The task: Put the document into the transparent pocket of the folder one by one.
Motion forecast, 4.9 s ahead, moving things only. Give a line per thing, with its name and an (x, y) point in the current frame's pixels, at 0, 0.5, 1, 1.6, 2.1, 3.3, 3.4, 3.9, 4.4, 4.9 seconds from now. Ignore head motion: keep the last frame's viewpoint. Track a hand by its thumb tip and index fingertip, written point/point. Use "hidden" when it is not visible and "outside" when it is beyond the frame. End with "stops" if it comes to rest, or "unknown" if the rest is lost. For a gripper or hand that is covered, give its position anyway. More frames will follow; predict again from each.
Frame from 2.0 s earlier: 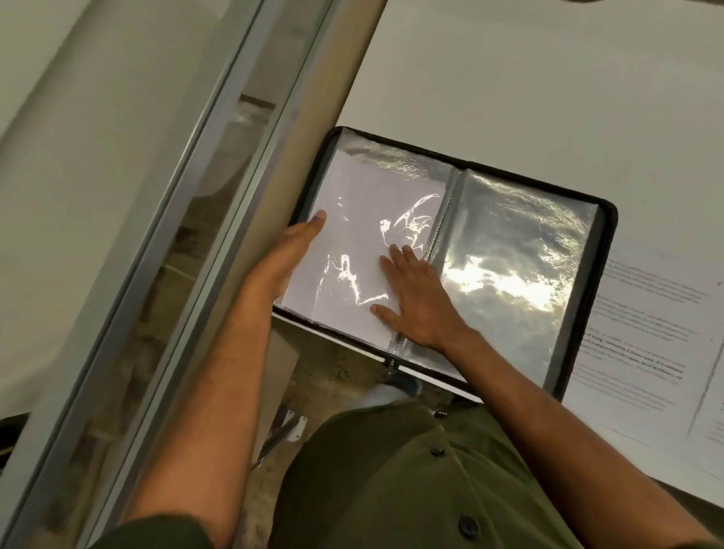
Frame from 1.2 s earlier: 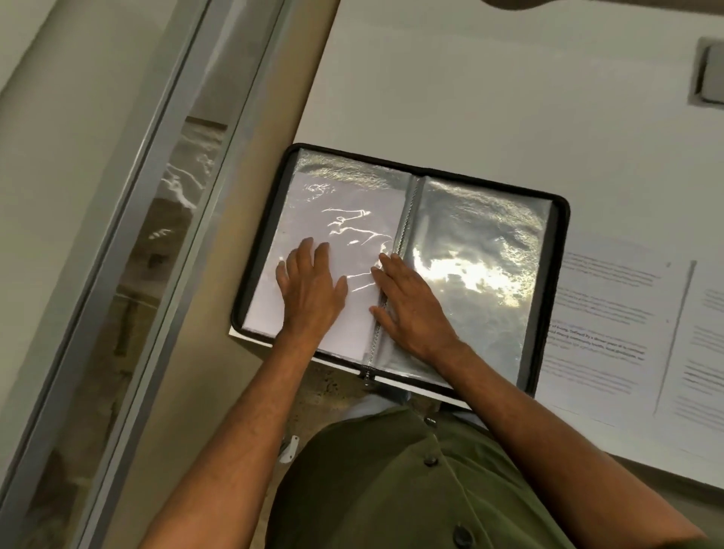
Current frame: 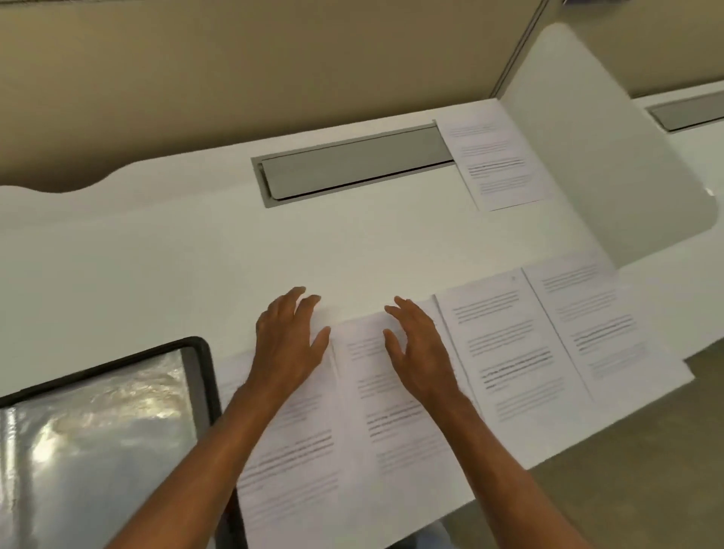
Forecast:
printed sheet numbered 6: (493, 158) (493, 158) (485, 160) (488, 160) (474, 191) (253, 319) (246, 320) (230, 329) (217, 322) (212, 298)
left hand: (333, 323)/(322, 293) (473, 214)/(457, 194) (492, 182)/(462, 170) (484, 181)/(488, 171) (453, 221)/(457, 215) (158, 484)/(148, 498) (150, 490)/(146, 496) (156, 502)/(134, 510) (115, 493)/(116, 501) (55, 440)/(57, 444)
right hand: (395, 324)/(396, 301) (511, 209)/(513, 192) (508, 182)/(531, 163) (520, 174)/(536, 160) (532, 197)/(530, 203) (257, 377)/(262, 356) (247, 381)/(253, 359) (243, 385)/(247, 360) (223, 376)/(228, 353) (196, 357)/(206, 336)

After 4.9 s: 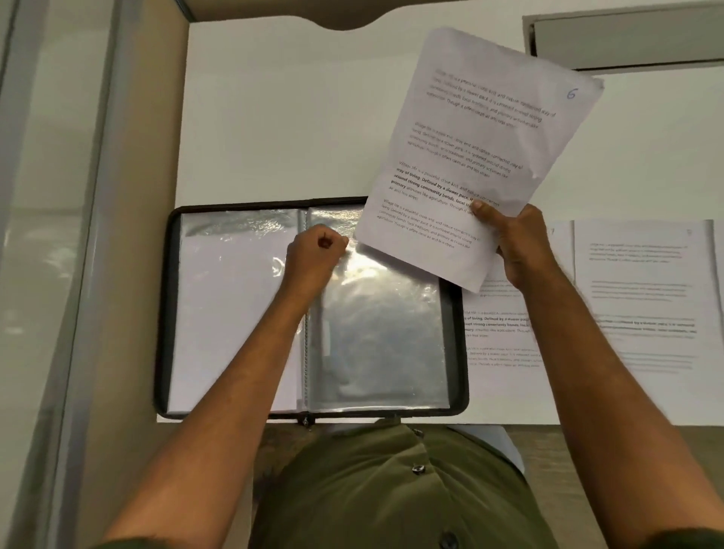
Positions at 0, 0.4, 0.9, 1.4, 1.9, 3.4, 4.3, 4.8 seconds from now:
printed sheet numbered 6: (466, 162) (482, 143) (496, 125) (484, 88) (446, 82) (390, 141) (363, 176) (369, 205)
left hand: (342, 242)/(342, 246) (354, 254)/(350, 227) (344, 246)/(348, 244) (367, 225)/(367, 202) (361, 215)/(362, 225) (303, 210)/(311, 212) (311, 185)/(308, 198) (318, 189)/(311, 201)
right hand: (472, 206)/(479, 190) (474, 194)/(488, 181) (477, 179)/(489, 172) (466, 144)/(476, 137) (431, 139)/(447, 132) (402, 177)/(403, 162) (392, 180)/(390, 176) (393, 183)/(393, 179)

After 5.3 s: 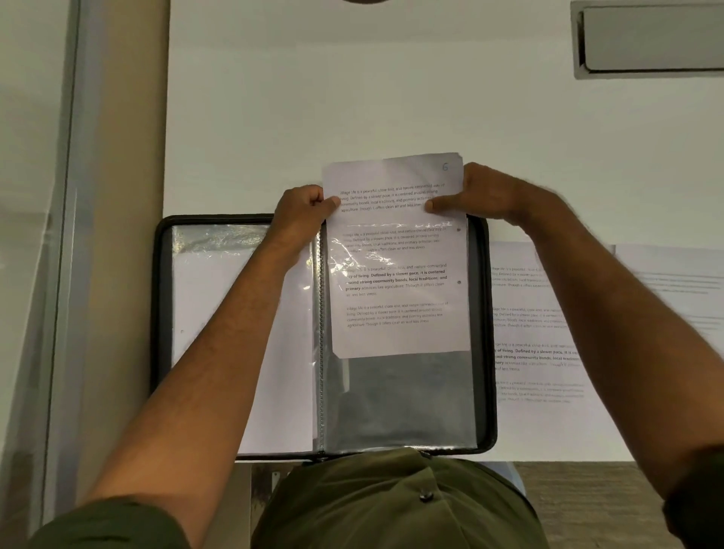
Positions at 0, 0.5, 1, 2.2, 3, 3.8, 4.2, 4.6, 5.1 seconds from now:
printed sheet numbered 6: (397, 257) (398, 294) (398, 321) (401, 351) (381, 366) (245, 351) (249, 349) (239, 348) (239, 348)
transparent folder pocket: (400, 334) (400, 334) (400, 333) (401, 336) (382, 354) (245, 341) (248, 339) (239, 336) (239, 336)
left hand: (337, 202)/(326, 215) (337, 204)/(340, 206) (355, 228)/(350, 228) (355, 273)/(345, 232) (324, 318)/(335, 319) (181, 342)/(189, 335) (228, 362)/(167, 330) (332, 357)/(327, 319) (448, 339)/(450, 309)
right hand: (426, 199)/(425, 196) (423, 209)/(422, 210) (416, 232)/(412, 234) (432, 252)/(445, 215) (411, 343)/(390, 337) (267, 419)/(262, 368) (299, 403)/(275, 369) (370, 356)/(365, 323) (485, 350)/(481, 322)

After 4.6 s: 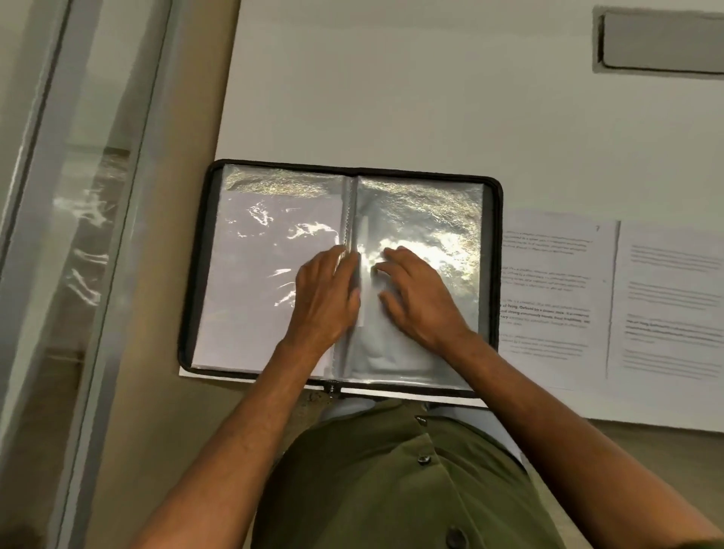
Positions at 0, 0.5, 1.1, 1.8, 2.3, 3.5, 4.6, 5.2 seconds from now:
printed sheet numbered 7: (552, 306) (552, 306) (552, 306) (565, 302) (562, 302) (548, 185) (553, 150) (564, 136)
left hand: (356, 291)/(356, 256) (463, 286)/(467, 260) (547, 281)/(543, 238) (556, 286)/(543, 234) (557, 289)/(542, 241) (422, 238)/(408, 210) (448, 208)/(436, 188) (441, 203)/(427, 191)
right hand: (390, 294)/(388, 265) (496, 299)/(495, 274) (578, 261)/(617, 208) (608, 253)/(636, 220) (597, 310)/(590, 305) (586, 212)/(586, 205) (554, 196)/(543, 192) (553, 180)/(556, 173)

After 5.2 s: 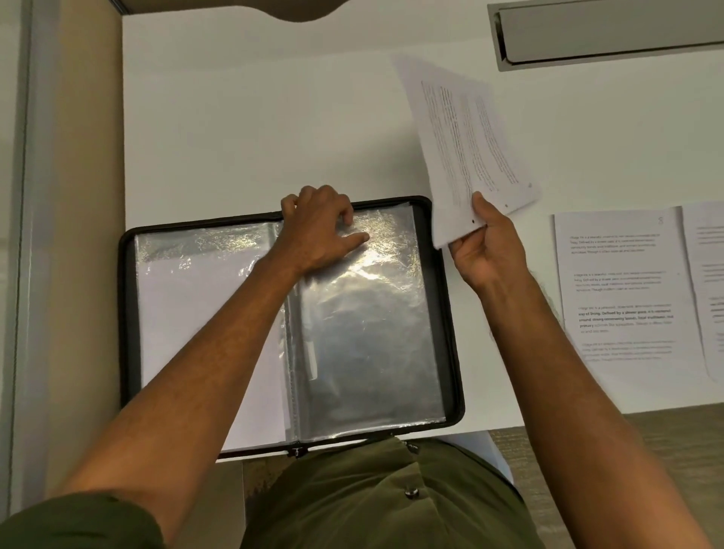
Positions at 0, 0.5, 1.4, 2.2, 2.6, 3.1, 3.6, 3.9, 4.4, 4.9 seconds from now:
printed sheet numbered 7: (466, 153) (449, 103) (366, 129) (369, 134) (370, 136) (362, 143) (342, 188) (343, 205) (352, 230) (355, 254)
left hand: (365, 236)/(349, 226) (335, 226)/(337, 238) (334, 208)/(339, 219) (274, 215)/(283, 215) (291, 202)/(286, 211) (285, 194)/(289, 195) (286, 191)/(282, 204) (288, 199)/(283, 214) (290, 200)/(281, 217) (291, 195)/(280, 211)
right hand: (468, 197)/(470, 188) (436, 153)/(444, 151) (391, 170)/(391, 155) (394, 175)/(390, 156) (397, 172)/(394, 153) (394, 178)/(389, 156) (382, 203)/(378, 195) (372, 174)/(368, 179) (371, 183)/(369, 186) (375, 202)/(374, 199)

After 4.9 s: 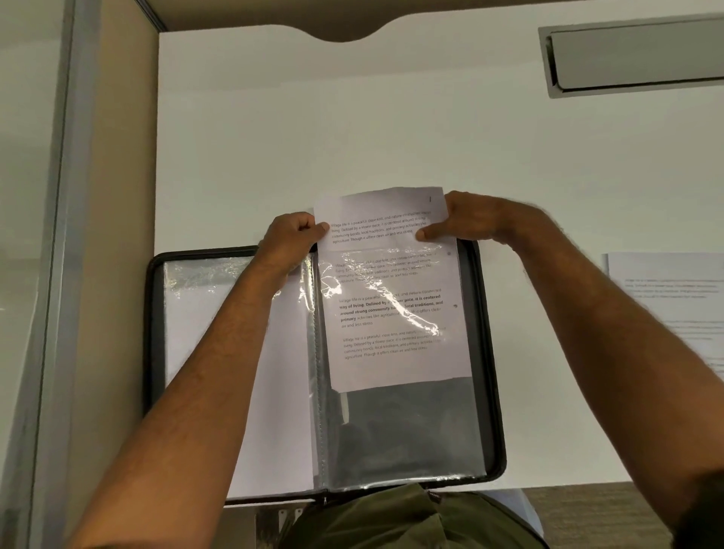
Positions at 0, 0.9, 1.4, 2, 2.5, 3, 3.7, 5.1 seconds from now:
printed sheet numbered 7: (391, 290) (397, 335) (399, 378) (397, 379) (397, 379) (403, 381) (345, 392) (232, 405)
transparent folder pocket: (398, 362) (398, 360) (398, 362) (397, 366) (397, 369) (407, 373) (342, 382) (233, 391)
left hand: (327, 225)/(315, 241) (334, 244)/(332, 251) (351, 257)/(337, 257) (344, 266)/(333, 256) (364, 319)/(347, 282) (411, 356)/(379, 324) (311, 373)/(321, 365) (298, 394)/(283, 357)
right hand: (417, 236)/(414, 231) (395, 239)/(392, 246) (396, 287)/(392, 281) (392, 269)/(409, 269) (436, 297)/(461, 247) (463, 347)/(442, 356) (406, 395)/(388, 381) (385, 407)/(367, 389)

